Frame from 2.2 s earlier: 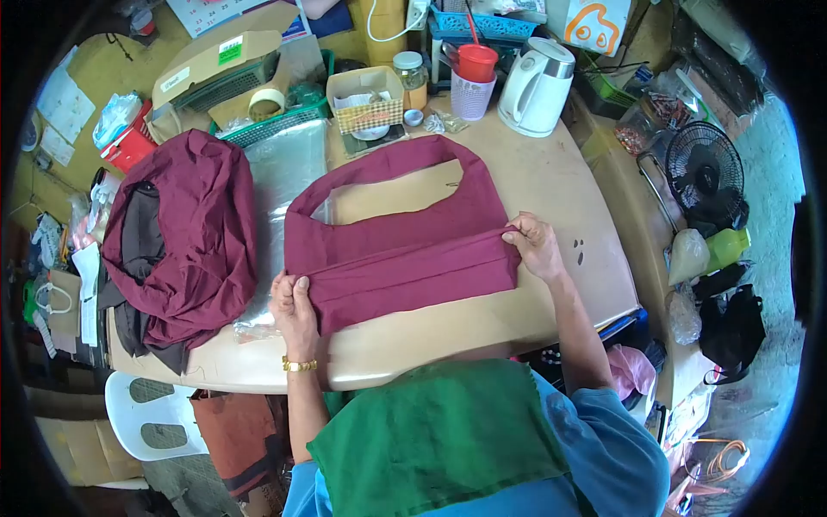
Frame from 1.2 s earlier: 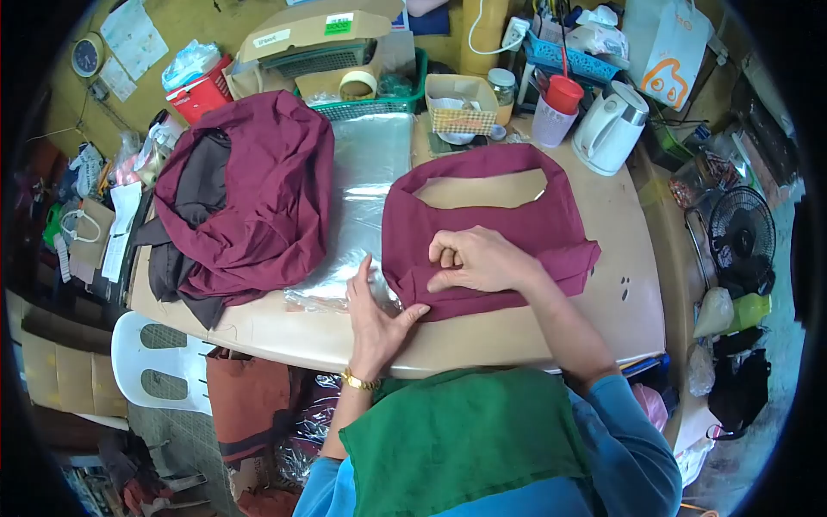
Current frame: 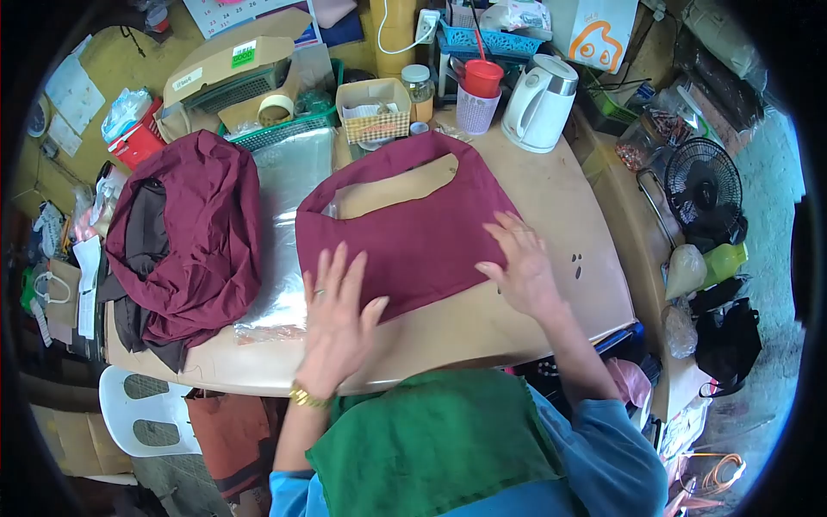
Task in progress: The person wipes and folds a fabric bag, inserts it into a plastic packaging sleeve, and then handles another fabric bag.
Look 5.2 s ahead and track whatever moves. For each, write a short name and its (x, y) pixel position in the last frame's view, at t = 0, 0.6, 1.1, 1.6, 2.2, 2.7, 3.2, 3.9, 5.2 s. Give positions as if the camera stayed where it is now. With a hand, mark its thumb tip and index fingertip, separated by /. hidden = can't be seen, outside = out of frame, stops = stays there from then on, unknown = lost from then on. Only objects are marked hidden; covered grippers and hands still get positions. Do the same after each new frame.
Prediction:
maroon fabric shoulder bag: (413, 252) (421, 290) (425, 299) (422, 300) (417, 300) (414, 300) (412, 299) (405, 299) (404, 306)
small white wiping cloth: (437, 135) (437, 135) (438, 137) (444, 238) (430, 247) (424, 244) (399, 247) (424, 257) hidden
left hand: (387, 304)/(358, 263) (390, 325)/(367, 281) (435, 310)/(420, 267) (438, 311)/(423, 271) (439, 310)/(421, 272) (438, 310)/(422, 271) (437, 309)/(420, 271) (379, 279)/(374, 248) (360, 288)/(357, 269)
right hand: (479, 268)/(491, 227) (471, 330)/(476, 282) (438, 140)/(434, 138) (443, 235)/(451, 233) (430, 266)/(426, 260) (437, 266)/(426, 260) (413, 266)/(403, 256) (435, 265)/(430, 262) (364, 240)/(373, 244)

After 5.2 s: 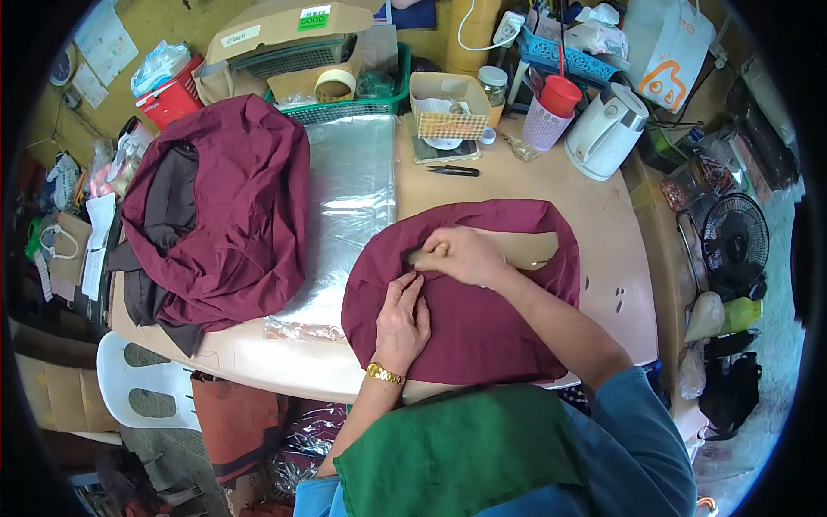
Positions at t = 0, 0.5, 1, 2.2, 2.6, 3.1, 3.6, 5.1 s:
maroon fabric shoulder bag: (463, 323) (463, 320) (475, 327) (476, 332) (478, 340) (475, 341) (474, 317) (468, 339)
small white wiping cloth: hidden (491, 275) (482, 279) (498, 286) (472, 284) (482, 289) hidden (483, 294)
left hand: (420, 299)/(421, 278) (444, 309)/(432, 270) (499, 360)/(487, 303) (477, 299)/(474, 262) (476, 341)/(476, 304) (477, 340)/(472, 302) (475, 328)/(473, 288) (469, 339)/(467, 301)
right hand: (428, 246)/(436, 252) (475, 244)/(474, 241) (486, 288)/(481, 280) (502, 296)/(501, 290) (479, 283)/(477, 280) (488, 294)/(485, 292) (485, 123)/(483, 123) (490, 295)/(488, 295)

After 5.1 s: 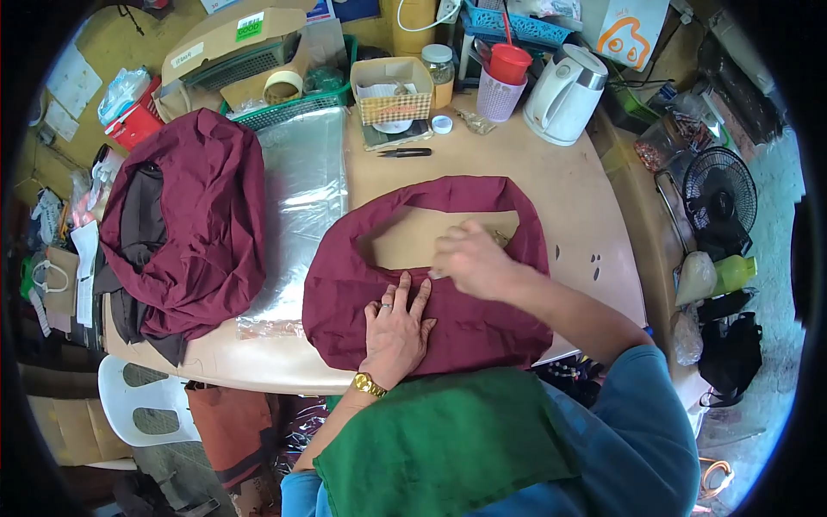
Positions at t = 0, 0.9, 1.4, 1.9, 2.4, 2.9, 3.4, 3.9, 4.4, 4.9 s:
maroon fabric shoulder bag: (430, 321) (430, 323) (423, 331) (438, 328) (447, 324) stops
small white wiping cloth: (437, 273) (429, 275) (415, 284) (385, 260) (358, 271) (357, 270) (390, 281) (374, 284) (372, 278) (362, 255)
left hand: (432, 320)/(425, 282) (430, 323)/(424, 287) (366, 249)/(362, 244) (367, 292)/(348, 245) (365, 300)/(352, 249) (367, 298)/(353, 248) (369, 297)/(367, 248) (371, 291)/(362, 248) (368, 297)/(360, 247) (365, 296)/(355, 246)
right hand: (447, 273)/(444, 273) (438, 276)/(435, 271) (422, 289)/(421, 285) (391, 266)/(392, 258) (364, 270)/(367, 269) (362, 269)/(367, 271) (396, 279)/(398, 277) (382, 281)/(386, 283) (383, 278)/(386, 279) (368, 258)/(378, 261)

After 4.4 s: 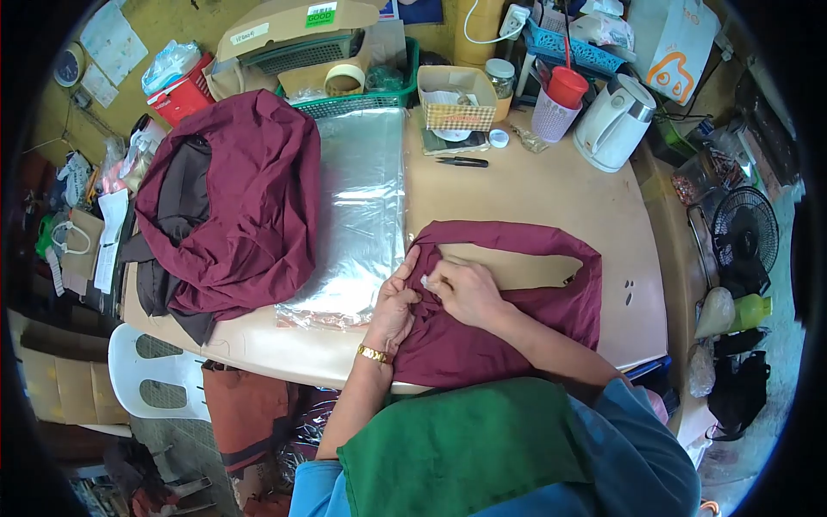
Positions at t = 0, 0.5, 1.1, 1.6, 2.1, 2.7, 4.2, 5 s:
maroon fabric shoulder bag: (491, 336) (490, 333) (465, 323) (407, 338) (408, 346) stops
small white wiping cloth: (426, 280) (419, 257) (512, 247) (486, 222) (478, 255) (478, 266) (489, 283) (465, 265)
left hand: (419, 299)/(415, 249) (416, 297)/(410, 248) (394, 270)/(406, 253) (463, 303)/(479, 273) (457, 307)/(473, 276) (453, 313)/(470, 278) (474, 316)/(474, 293) (475, 312)/(470, 295)
right hand: (437, 281)/(440, 283) (424, 261)/(434, 264) (515, 239)/(516, 235) (485, 206)/(484, 207) (478, 255)/(480, 257) (482, 268)/(482, 271) (494, 283)/(494, 282) (465, 261)/(464, 259)

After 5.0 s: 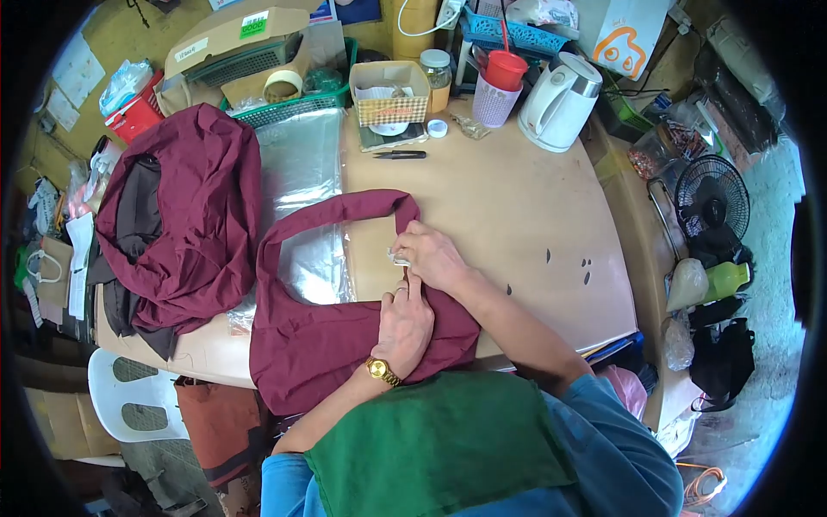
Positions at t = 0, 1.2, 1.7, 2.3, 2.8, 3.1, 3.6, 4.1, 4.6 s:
maroon fabric shoulder bag: (362, 344) (404, 322) (405, 333) (416, 329) (421, 283) (422, 293) (434, 299) (423, 295) (471, 373)
small white wiping cloth: (399, 257) (436, 268) (415, 266) (422, 144) stops
left hand: (418, 304)/(411, 287) (406, 341)/(408, 298) (404, 335)/(400, 301) (333, 251)/(335, 241) (346, 352)/(342, 312) (306, 326)/(303, 321) (288, 333)/(285, 340) (337, 365)/(339, 352) (125, 365)/(137, 351)
right hand: (404, 253)/(403, 252) (448, 263)/(443, 255) (426, 260)/(422, 253) (453, 158)/(459, 136) (522, 304)/(520, 277) (522, 281)/(530, 271) (547, 274)/(563, 276) (515, 338)/(519, 319) (734, 250)/(715, 241)

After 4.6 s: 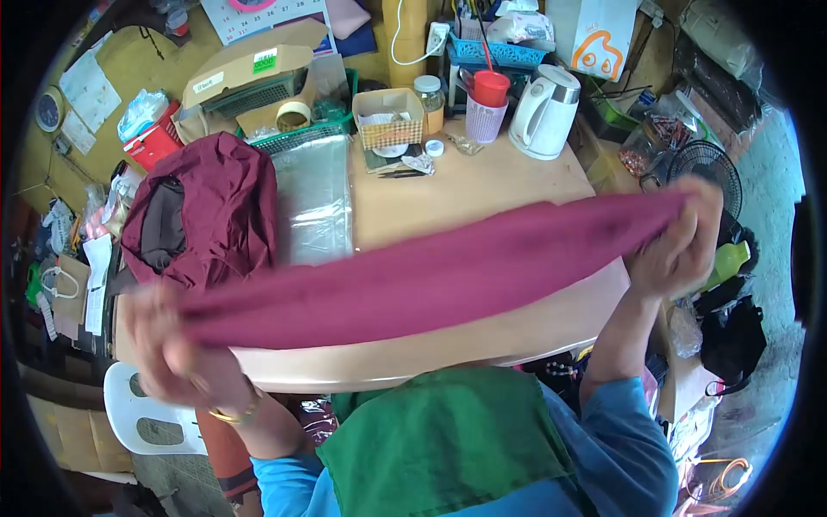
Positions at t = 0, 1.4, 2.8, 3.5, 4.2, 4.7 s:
maroon fabric shoulder bag: (433, 278) (436, 247) (437, 253) (423, 236) (425, 231) (420, 235)
left hand: (171, 313)/(181, 307) (418, 309)/(393, 258) (406, 360)/(390, 326) (508, 295)/(492, 295) (505, 285)/(487, 295) (485, 321)/(471, 311)
right hand: (684, 197)/(667, 195) (465, 274)/(470, 221) (541, 274)/(553, 288) (534, 272)/(524, 304) (510, 282)/(504, 279) (518, 289)/(512, 270)

